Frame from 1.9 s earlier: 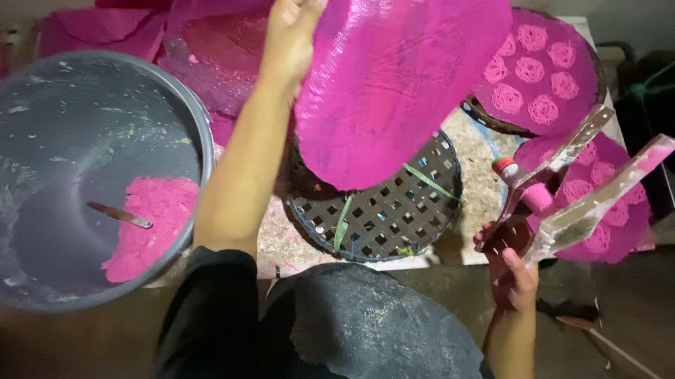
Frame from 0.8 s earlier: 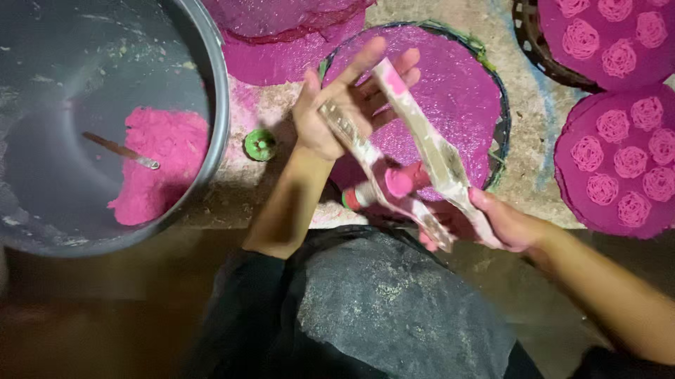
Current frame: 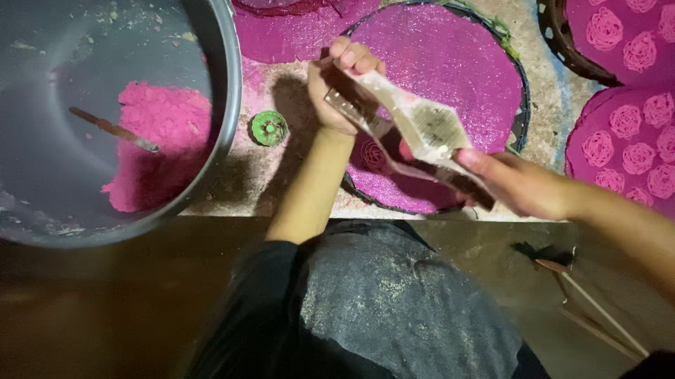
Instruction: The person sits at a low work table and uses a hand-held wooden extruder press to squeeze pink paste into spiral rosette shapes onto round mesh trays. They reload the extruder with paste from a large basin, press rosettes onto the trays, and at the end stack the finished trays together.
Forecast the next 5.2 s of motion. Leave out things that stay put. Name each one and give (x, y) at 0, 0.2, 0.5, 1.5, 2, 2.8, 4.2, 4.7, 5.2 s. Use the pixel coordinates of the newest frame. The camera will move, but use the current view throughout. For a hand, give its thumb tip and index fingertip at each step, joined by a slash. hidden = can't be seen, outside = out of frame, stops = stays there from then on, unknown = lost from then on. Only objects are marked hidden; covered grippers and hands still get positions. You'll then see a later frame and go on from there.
wooden extruder press: (413, 132) (401, 115) (416, 126) (402, 132) (374, 76) (377, 43) outside outside outside
left hand: (310, 64)/(334, 58) (294, 42)/(322, 41) (307, 52)/(334, 55) (267, 48)/(347, 12) outside/(294, 2) outside outside outside outside
right hand: (463, 156)/(461, 187) (448, 146)/(449, 170) (458, 149)/(458, 184) (463, 142)/(432, 167) (427, 94)/(423, 131) (431, 70)/(426, 91) (450, 20)/(449, 49) (455, 7)/(458, 34) (464, 5)/(464, 37)

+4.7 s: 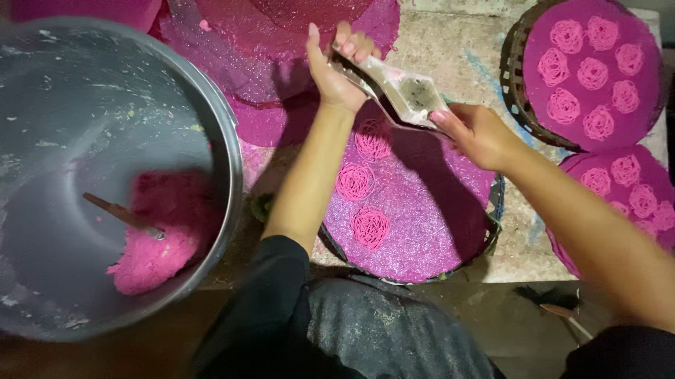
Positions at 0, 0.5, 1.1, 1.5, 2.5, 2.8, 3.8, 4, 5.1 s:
wooden extruder press: (401, 95) (404, 79) (442, 100) (446, 96) (459, 80) (444, 93) (50, 345) (80, 300) (42, 253)
left hand: (309, 23)/(337, 48) (352, 93)/(355, 85) (372, 15)/(391, 46) (371, 20)/(390, 52) (415, 63)/(425, 83) (407, 126)/(396, 99) outside/(75, 335) (98, 328)/(141, 304) (85, 286)/(96, 271)
right hand: (437, 115)/(442, 129) (444, 110)/(447, 129) (480, 122)/(474, 141) (479, 115)/(479, 127) (485, 113)/(483, 130) (473, 145)/(473, 135) (163, 311)/(148, 283) (180, 244)/(123, 250) (393, 149)/(393, 148)

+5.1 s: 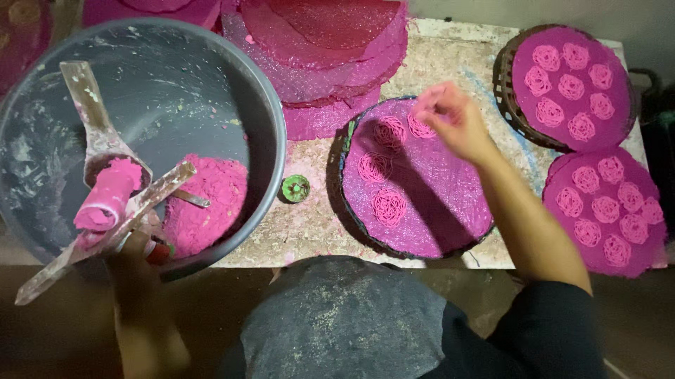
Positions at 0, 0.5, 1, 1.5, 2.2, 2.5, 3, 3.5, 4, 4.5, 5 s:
wooden extruder press: (116, 200) (116, 205) (115, 205) (114, 205) (87, 200) (40, 197) (38, 191) (23, 193) outside (100, 167) (31, 149)
narrow flat spatula: (181, 195) (181, 195) (181, 195) (181, 195) (181, 195) (181, 195) (186, 124) (234, 162) (205, 192) (163, 143) (131, 176)
left hand: (147, 233)/(153, 225) (148, 237)/(154, 229) (145, 235)/(152, 230) (148, 238)/(155, 234) (139, 229)/(149, 226) (83, 219)/(87, 222) (75, 201)/(53, 199) (60, 199)/(30, 201) (31, 190)/outside (132, 194)/(97, 152) (70, 168)/(24, 146)
right hand: (414, 115)/(414, 114) (400, 154)/(399, 146) (410, 148)/(413, 149) (389, 177)/(395, 165) (230, 137)/(226, 124) (204, 190)/(194, 173) (208, 155)/(218, 152) (204, 199)/(210, 194) (197, 201)/(193, 195) (111, 192)/(105, 182) (153, 197)/(119, 176)

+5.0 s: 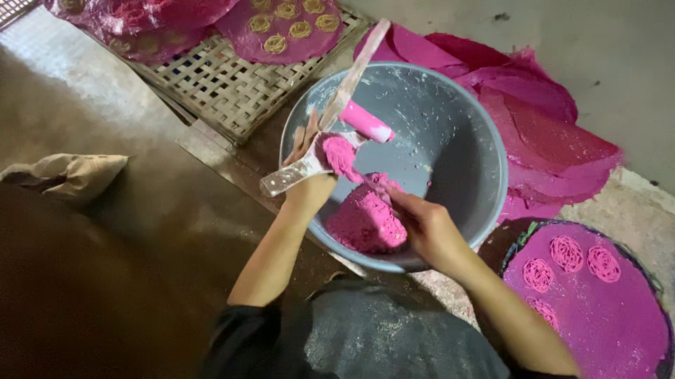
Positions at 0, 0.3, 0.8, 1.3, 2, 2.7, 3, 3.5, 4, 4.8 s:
wooden extruder press: (335, 137) (341, 134) (366, 166) (357, 163) (413, 184) (381, 205) (473, 273) outside outside (616, 367)
round pink mesh sheet: (585, 303) (585, 303) (585, 303) (585, 303) (585, 303) (585, 303) (585, 303) (562, 314) (629, 335) (629, 335)
round dark woven tray with green ties: (587, 303) (587, 303) (587, 303) (587, 303) (587, 303) (587, 303) (587, 303) (562, 316) (605, 327) (605, 327)
narrow flat spatula: (380, 189) (384, 178) (455, 179) (449, 189) (407, 234) stops
left hand: (344, 160)/(334, 133) (348, 156)/(339, 120) (368, 194)/(375, 163) (349, 193)/(355, 149) (375, 220)/(391, 202) (381, 228)/(395, 205) (465, 289)/(478, 246) (476, 301)/(474, 273) (574, 289)/(628, 294) (557, 270)/(577, 284)
right hand: (398, 218)/(388, 190) (394, 200)/(389, 176) (393, 196)/(393, 193) (380, 193)/(381, 183) (474, 154)/(434, 118) (425, 244)/(426, 172) outside/(475, 328) outside outside outside

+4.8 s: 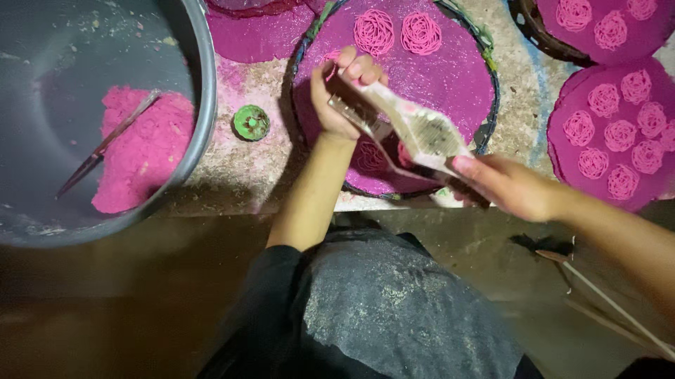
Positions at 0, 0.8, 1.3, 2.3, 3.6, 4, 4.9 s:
wooden extruder press: (411, 132) (405, 117) (433, 106) (400, 40) (425, 106) (420, 100) (431, 79)
left hand: (316, 64)/(342, 67) (328, 31)/(375, 48) (340, 142)/(345, 112) outside (338, 31)/(385, 27) (336, 12)/(362, 42) (374, 16)/(409, 28)
right hand: (457, 159)/(453, 191) (453, 146)/(445, 166) (476, 140)/(454, 153) (442, 67)/(445, 103) (483, 124)/(459, 158) (460, 126)/(458, 150) (476, 109)/(474, 131)

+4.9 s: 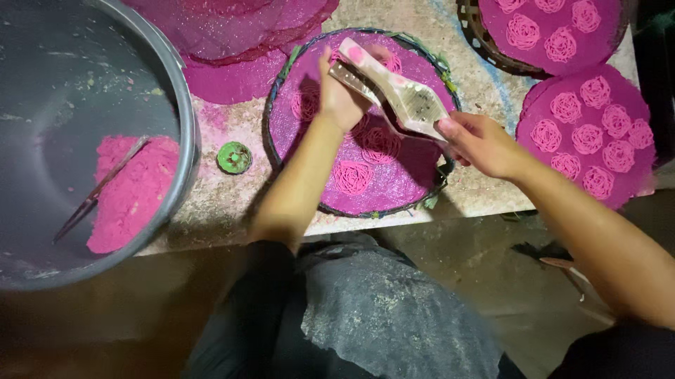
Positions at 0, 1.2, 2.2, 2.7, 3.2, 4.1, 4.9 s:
wooden extruder press: (399, 100) (412, 163) (429, 137) (410, 115) (156, 294) outside outside
narrow flat spatula: (101, 189) (101, 189) (101, 189) (101, 189) (101, 189) (82, 184) (133, 180)
left hand: (341, 50)/(373, 57) (340, 103)/(358, 125) (378, 120)/(404, 141) (365, 160)/(367, 129) (184, 265)/(217, 218) (12, 196)/outside outside
right hand: (442, 123)/(445, 143) (457, 180)/(458, 189) (475, 164)/(479, 185) (454, 168)/(456, 156) (239, 273)/(260, 234) (144, 146)/(139, 140) (169, 178)/(168, 173)

